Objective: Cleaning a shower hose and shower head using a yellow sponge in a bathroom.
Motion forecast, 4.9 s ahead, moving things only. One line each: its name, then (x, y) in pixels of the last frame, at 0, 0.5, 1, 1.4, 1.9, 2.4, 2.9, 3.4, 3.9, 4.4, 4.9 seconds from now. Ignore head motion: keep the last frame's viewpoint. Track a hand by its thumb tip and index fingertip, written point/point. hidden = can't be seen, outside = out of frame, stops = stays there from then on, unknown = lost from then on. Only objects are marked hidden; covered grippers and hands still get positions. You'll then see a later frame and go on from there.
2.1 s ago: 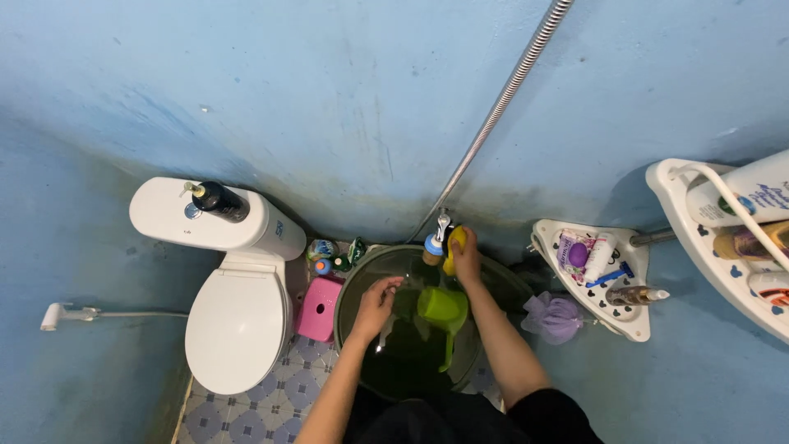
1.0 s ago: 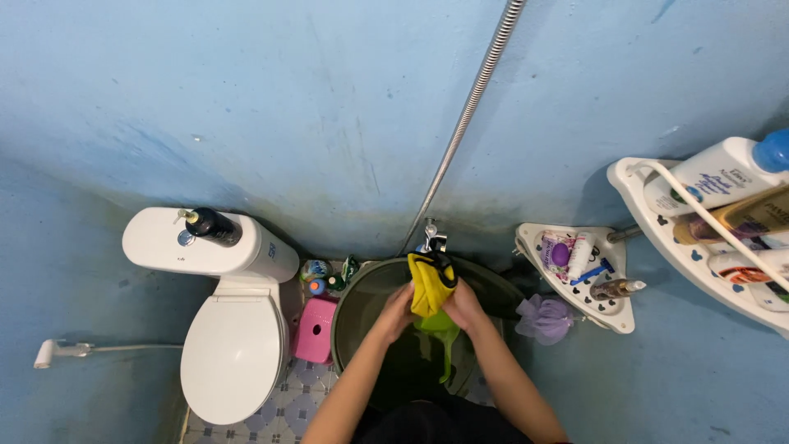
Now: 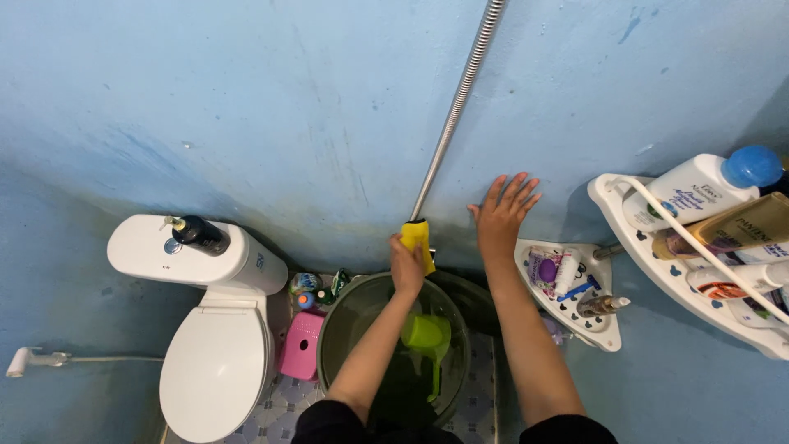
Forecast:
yellow sponge cloth with black trim: (418, 243) (421, 248) (417, 248) (417, 244) (418, 245) (418, 248) (417, 251) (417, 252) (417, 267) (411, 296) (418, 243)
left hand: (418, 245)/(399, 235) (422, 252)/(407, 246) (418, 256)/(408, 251) (419, 250)/(406, 246) (423, 245)/(404, 245) (423, 248)/(405, 249) (422, 250)/(403, 249) (420, 253)/(403, 247) (415, 273)/(407, 262) (398, 269)/(419, 277) (386, 283)/(391, 275)
right hand: (465, 205)/(503, 176) (466, 199)/(503, 172) (465, 200)/(501, 174) (465, 201)/(500, 175) (464, 204)/(498, 178) (463, 204)/(497, 182) (464, 205)/(495, 184) (463, 207)/(495, 186) (462, 207)/(494, 185) (401, 311)/(410, 269) (419, 252)/(425, 238)

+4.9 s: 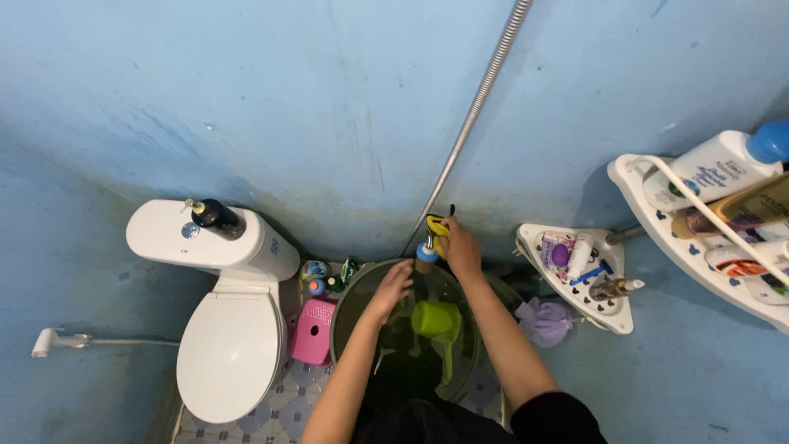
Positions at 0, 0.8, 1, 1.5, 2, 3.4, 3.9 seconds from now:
yellow sponge cloth with black trim: (438, 228) (429, 243) (433, 238) (430, 234) (422, 235) (448, 271) (462, 271)
metal shower hose: (470, 122) (470, 122) (470, 122) (470, 122) (470, 122) (470, 122) (504, 110)
left hand: (407, 267)/(410, 260) (373, 278)/(378, 272) (375, 274)/(380, 268) (384, 265)/(389, 259) (393, 264)/(397, 260) (383, 278)/(388, 274) (422, 252)/(423, 250)
right hand: (439, 236)/(445, 223) (433, 260)/(432, 259) (431, 251)/(433, 248) (429, 248)/(432, 243) (429, 255)/(428, 247) (447, 260)/(449, 266) (466, 261)/(464, 263)

